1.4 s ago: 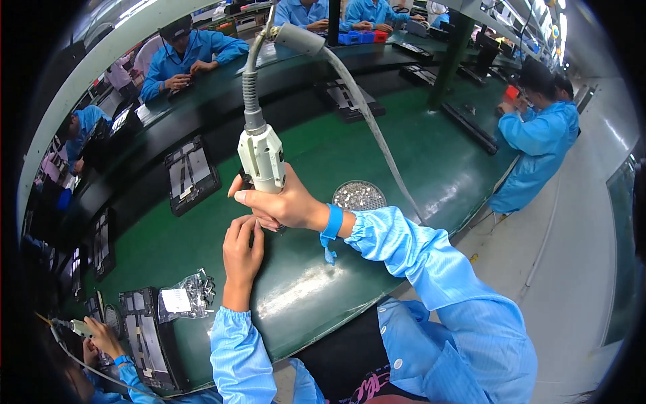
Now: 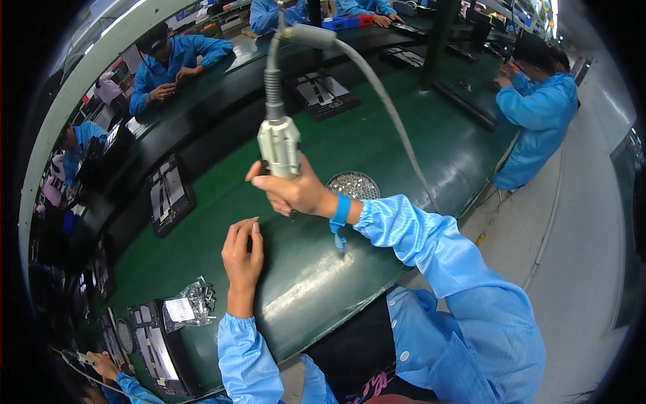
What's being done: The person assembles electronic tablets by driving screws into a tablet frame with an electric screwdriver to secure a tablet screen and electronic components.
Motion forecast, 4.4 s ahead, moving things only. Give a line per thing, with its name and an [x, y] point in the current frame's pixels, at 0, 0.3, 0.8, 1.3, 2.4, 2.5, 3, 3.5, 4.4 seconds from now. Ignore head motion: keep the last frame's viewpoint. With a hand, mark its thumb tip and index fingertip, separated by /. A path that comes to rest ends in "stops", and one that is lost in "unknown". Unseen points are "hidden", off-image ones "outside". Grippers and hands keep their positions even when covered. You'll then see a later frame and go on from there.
white electric screwdriver: [281, 154] [303, 164] [305, 169] [308, 171] [312, 171] [311, 171] [334, 156] [339, 146] [341, 139]
black tablet frame with silver panel: [321, 94] [321, 94] [321, 94] [321, 94] [321, 94] [321, 94] [321, 94] [287, 118] [299, 267]
left hand: [257, 227]/[256, 224] [285, 234]/[278, 222] [309, 239]/[295, 225] [309, 244]/[299, 235] [311, 243]/[305, 238] [312, 245]/[305, 238] [274, 192]/[269, 185] [286, 132]/[256, 142] [246, 294]/[244, 300]
right hand: [258, 182]/[257, 182] [281, 191]/[280, 186] [281, 195]/[279, 190] [281, 198]/[276, 198] [283, 203]/[281, 202] [282, 203]/[280, 201] [305, 179]/[296, 181] [313, 164]/[312, 163] [318, 155]/[310, 156]

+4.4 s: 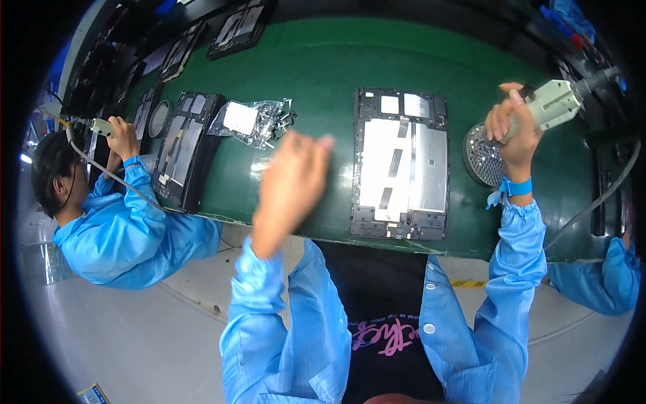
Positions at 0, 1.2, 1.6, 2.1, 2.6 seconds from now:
white electric screwdriver: [545, 109] [545, 105] [544, 105] [454, 28] [414, 35]
black tablet frame with silver panel: [401, 165] [397, 164] [402, 172] [423, 190] [423, 192]
left hand: [326, 148]/[317, 151] [361, 88]/[360, 84] [359, 94]/[362, 93] [370, 112]/[375, 111] [370, 114]/[378, 113]
right hand: [515, 96]/[503, 86] [509, 93]/[501, 85] [505, 92]/[495, 85] [403, 31]/[385, 38] [366, 42]/[354, 47]

